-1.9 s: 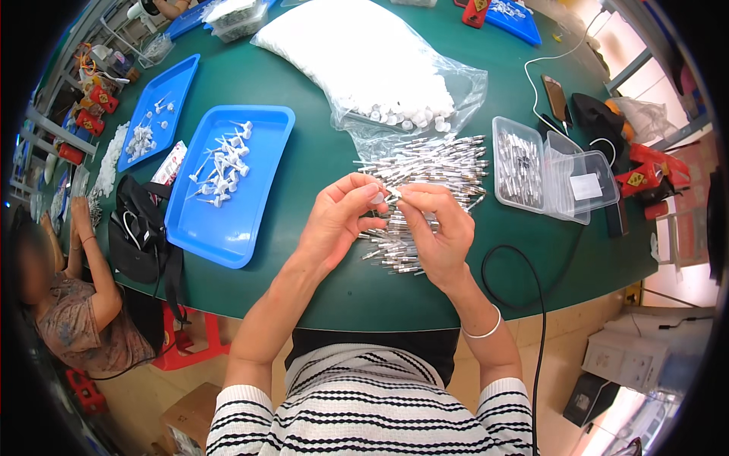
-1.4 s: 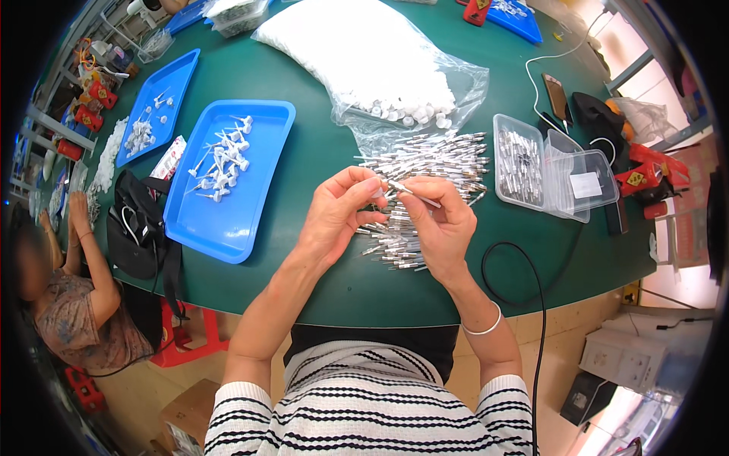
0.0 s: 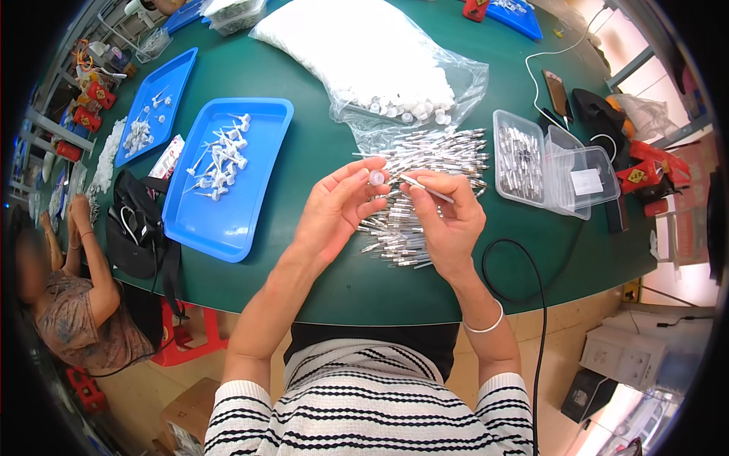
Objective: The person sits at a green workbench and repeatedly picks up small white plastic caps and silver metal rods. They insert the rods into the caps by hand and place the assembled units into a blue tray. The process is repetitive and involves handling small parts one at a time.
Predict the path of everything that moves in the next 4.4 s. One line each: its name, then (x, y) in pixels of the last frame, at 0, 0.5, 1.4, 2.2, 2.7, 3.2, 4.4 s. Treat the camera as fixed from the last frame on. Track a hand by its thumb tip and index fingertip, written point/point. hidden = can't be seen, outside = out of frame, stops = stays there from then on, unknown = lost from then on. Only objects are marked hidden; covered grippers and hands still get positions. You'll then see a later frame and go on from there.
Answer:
white plastic cap: (376, 178) (391, 194) stops
left hand: (366, 171)/(378, 165) (379, 186)/(389, 176) (374, 181)/(388, 174) (378, 184)/(392, 175) stops

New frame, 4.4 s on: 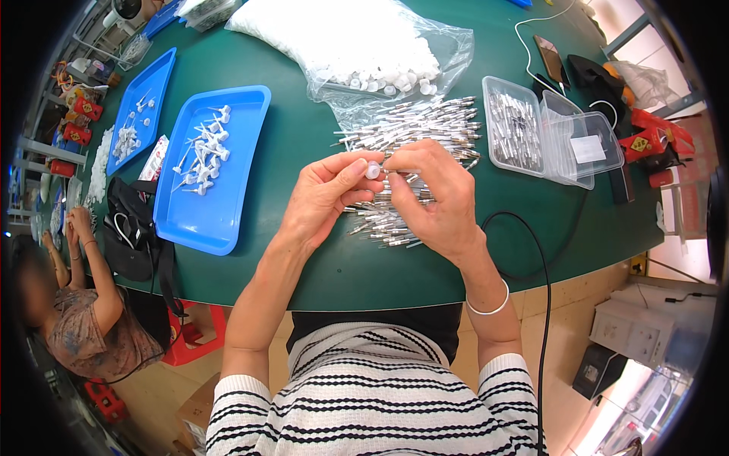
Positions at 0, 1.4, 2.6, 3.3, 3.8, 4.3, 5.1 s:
thin silver and white rod: (404, 172) (402, 160) (390, 169) (391, 172) (382, 169) (370, 182) (377, 171)
left hand: (360, 161)/(376, 155) (358, 161)/(368, 150) (362, 165)/(363, 143) (362, 171)/(367, 157) (365, 176)/(365, 156) (374, 193)/(376, 172) (364, 178)/(357, 156)
right hand: (396, 176)/(395, 165) (394, 170)/(393, 160) (387, 179)/(388, 173) (390, 179)/(385, 177) (385, 177)/(386, 166) (386, 190)/(374, 185) (386, 172)/(383, 163)

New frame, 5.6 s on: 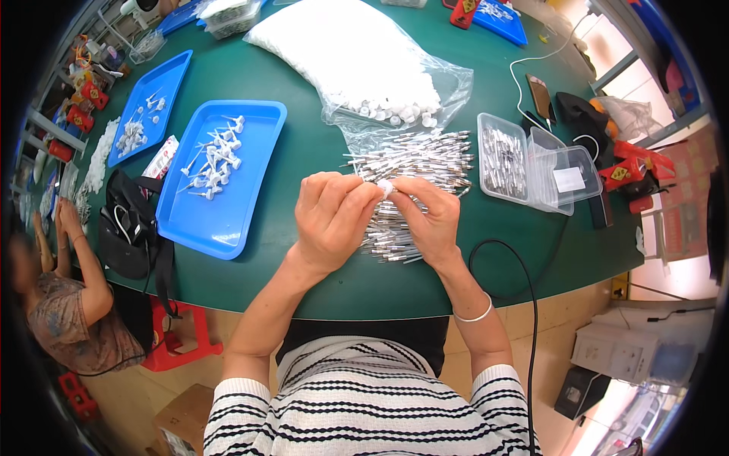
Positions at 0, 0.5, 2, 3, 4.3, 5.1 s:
thin silver and white rod: (384, 193) (383, 194) (391, 198) (400, 197) hidden hidden
left hand: (371, 192)/(374, 189) (370, 192)/(366, 194) (372, 193)/(364, 187) (365, 183)/(362, 185) (219, 151)/(212, 155) (375, 115)/(366, 112)
right hand: (390, 194)/(392, 183) (389, 196)/(393, 186) (388, 202)/(391, 194) (390, 204)/(395, 194) (475, 199)/(474, 187) (445, 267)/(445, 263)

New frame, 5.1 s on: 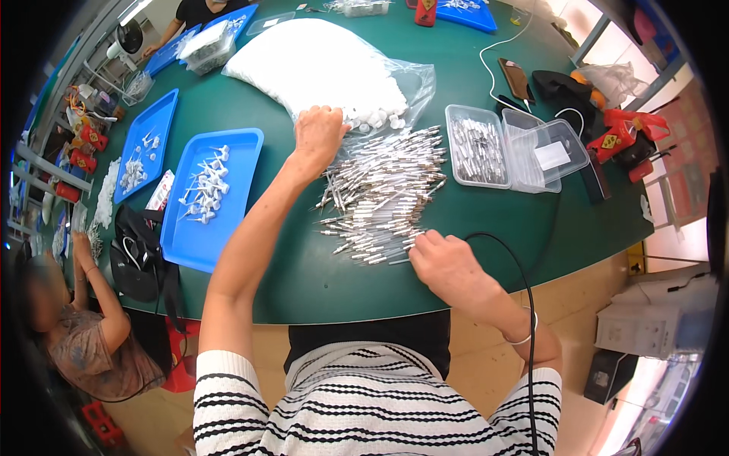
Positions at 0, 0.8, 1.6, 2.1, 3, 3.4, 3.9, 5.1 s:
white plastic cap: hidden (350, 175) (360, 186) (352, 181) stops
thin silver and white rod: hidden (401, 154) (388, 167) (387, 175) (382, 184) stops
left hand: (346, 126)/(337, 124) (338, 168)/(342, 170) (351, 186)/(359, 175) (342, 180)/(350, 170) stops
right hand: (429, 263)/(427, 259) (391, 167)/(391, 166) (381, 173)/(372, 167) (378, 180)/(374, 171) (370, 189)/(369, 177) stops

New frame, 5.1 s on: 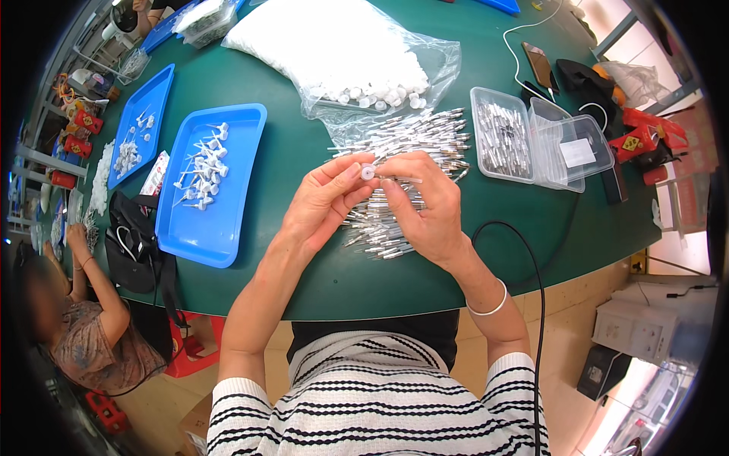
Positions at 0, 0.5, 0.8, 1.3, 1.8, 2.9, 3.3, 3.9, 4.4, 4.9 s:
thin silver and white rod: (401, 179) (397, 180) (396, 181) (398, 179) (397, 177) (400, 169) (397, 171) (388, 176) (387, 177) (383, 183)
left hand: (352, 165)/(367, 157) (356, 167)/(367, 157) (355, 166)/(368, 159) (356, 167)/(371, 162) (358, 167)/(371, 160) (358, 166)/(371, 159) (359, 167)/(369, 159) (367, 179)/(365, 150) (371, 187)/(372, 162) (372, 192)/(375, 172)

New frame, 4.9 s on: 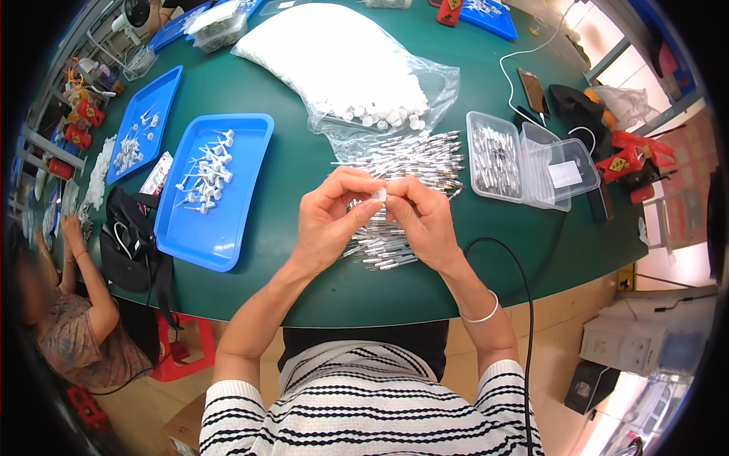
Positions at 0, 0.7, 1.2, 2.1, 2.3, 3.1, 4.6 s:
left hand: (376, 205)/(380, 187) (376, 199)/(376, 173) (366, 191)/(364, 184) (362, 196)/(363, 193) (363, 198)/(363, 193) (366, 196)/(362, 191) (370, 194)/(369, 196)

